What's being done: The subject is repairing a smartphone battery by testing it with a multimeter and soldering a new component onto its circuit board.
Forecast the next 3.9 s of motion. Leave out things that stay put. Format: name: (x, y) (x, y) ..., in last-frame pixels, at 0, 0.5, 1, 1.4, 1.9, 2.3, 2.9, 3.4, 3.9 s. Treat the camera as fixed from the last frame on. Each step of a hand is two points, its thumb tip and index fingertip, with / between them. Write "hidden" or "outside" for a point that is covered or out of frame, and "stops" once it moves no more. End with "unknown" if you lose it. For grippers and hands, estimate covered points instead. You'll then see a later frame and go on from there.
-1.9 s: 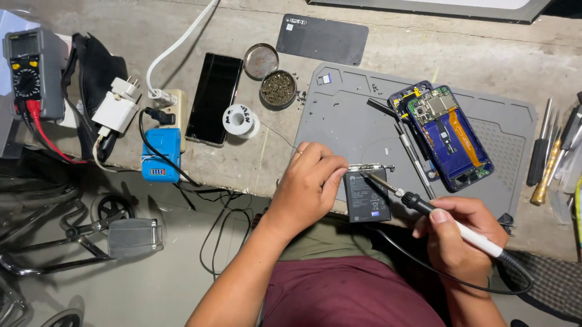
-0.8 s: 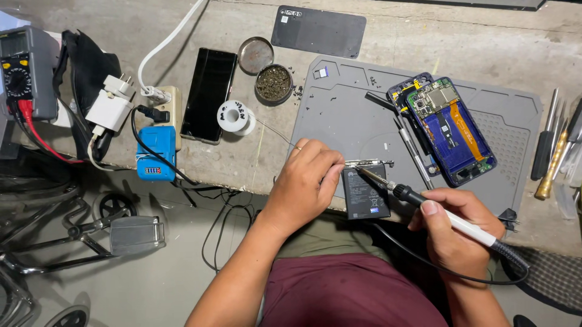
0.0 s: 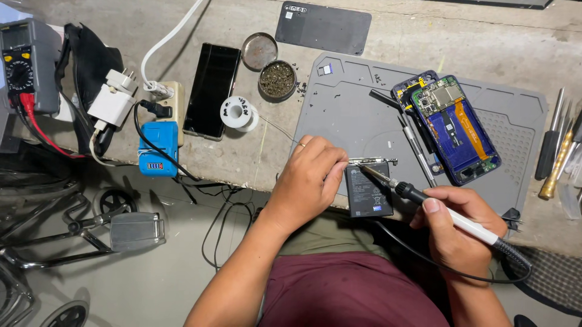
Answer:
soldering iron with white and black handle: (442, 211) (441, 211) (443, 210) (453, 209) (461, 212) (447, 206) (442, 204) stops
right hand: (429, 199)/(427, 192) (428, 198)/(427, 192) (430, 198)/(429, 192) (441, 204)/(438, 193) (458, 197)/(447, 198) (441, 187)/(434, 188) (435, 186)/(430, 188) stops

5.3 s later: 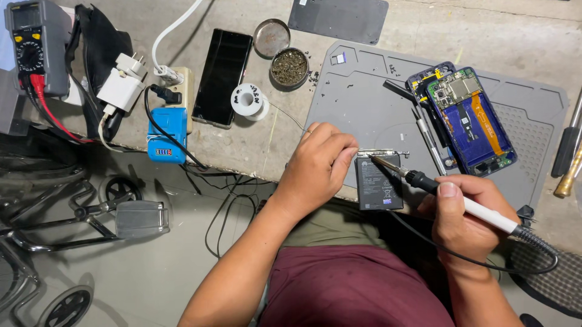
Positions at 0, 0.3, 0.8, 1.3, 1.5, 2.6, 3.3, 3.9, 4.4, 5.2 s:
soldering iron with white and black handle: (455, 199) (454, 199) (455, 199) (464, 202) (459, 201) (455, 199) (469, 202) (458, 200) stops
right hand: (447, 180)/(442, 182) (448, 180)/(443, 182) (449, 180)/(442, 181) (457, 184)/(449, 184) (452, 183)/(446, 181) (449, 180)/(444, 181) (464, 186)/(454, 186) (452, 181)/(445, 181) stops

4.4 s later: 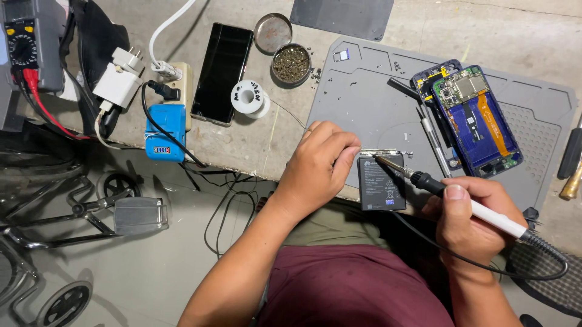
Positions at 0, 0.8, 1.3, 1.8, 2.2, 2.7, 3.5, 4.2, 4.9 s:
soldering iron with white and black handle: (462, 202) (459, 201) (480, 206) (491, 218) (478, 206) (473, 199) (474, 201) (487, 217) (495, 214)
thin solder wire from white spool: (292, 116) (291, 115) (292, 117) (284, 110) (279, 111) (273, 113) (276, 113) (289, 122) (301, 120)
left hand: (354, 146)/(356, 148) (355, 145)/(357, 147) (355, 146)/(357, 147) (341, 142)/(341, 141) (275, 79)/(279, 75) (269, 68)/(268, 79) (271, 71)/(271, 80) (360, 155)/(358, 157) (377, 155)/(377, 152)
right hand: (455, 181)/(448, 183) (454, 181)/(448, 181) (480, 193)/(469, 191) (489, 202)/(480, 199) (491, 202)/(477, 189) (488, 195)/(470, 189) (486, 197)/(474, 187) (486, 201)/(475, 198) (496, 196)/(482, 194)

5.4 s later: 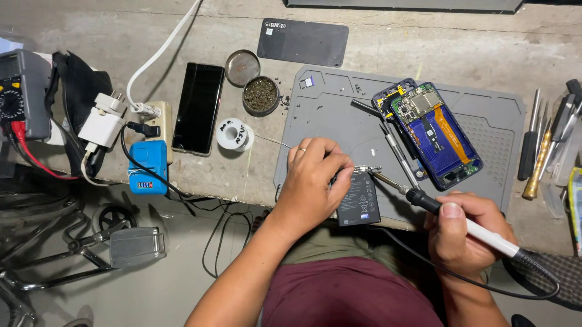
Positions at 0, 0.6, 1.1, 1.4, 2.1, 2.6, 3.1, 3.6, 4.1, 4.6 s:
soldering iron with white and black handle: (455, 217) (449, 218) (447, 217) (446, 217) (446, 217) (446, 217) (446, 217) (454, 219) (460, 226) (452, 230)
thin solder wire from white spool: (275, 142) (274, 141) (273, 141) (273, 141) (273, 141) (273, 141) (273, 140) (315, 150) (317, 156) (275, 152)
left hand: (348, 169)/(349, 168) (348, 168)/(348, 168) (349, 168)/(349, 168) (348, 167)/(348, 169) (348, 168)/(348, 169) (348, 166)/(347, 167) (343, 162)/(343, 159) (310, 139)/(311, 137) (304, 154)/(306, 151) (249, 179)/(254, 164)
right hand: (452, 203)/(445, 201) (445, 202)/(439, 201) (442, 202)/(437, 199) (441, 202)/(436, 200) (440, 201)/(436, 199) (441, 201)/(435, 199) (441, 201)/(436, 199) (446, 205)/(440, 201) (456, 213)/(451, 205) (449, 219)/(444, 210)

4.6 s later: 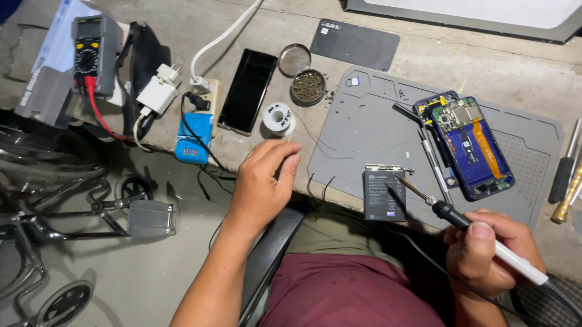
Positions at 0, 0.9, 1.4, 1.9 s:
soldering iron with white and black handle: (480, 236) (490, 238) (470, 227) (458, 221)
thin black test lead: (326, 189) (339, 182) (346, 178) (352, 177)
left hand: (295, 157)/(301, 144) (362, 174)/(365, 174) stops
right hand: (480, 224)/(473, 218) (492, 220)/(482, 214) (469, 214)/(463, 208) (455, 207)/(451, 200)

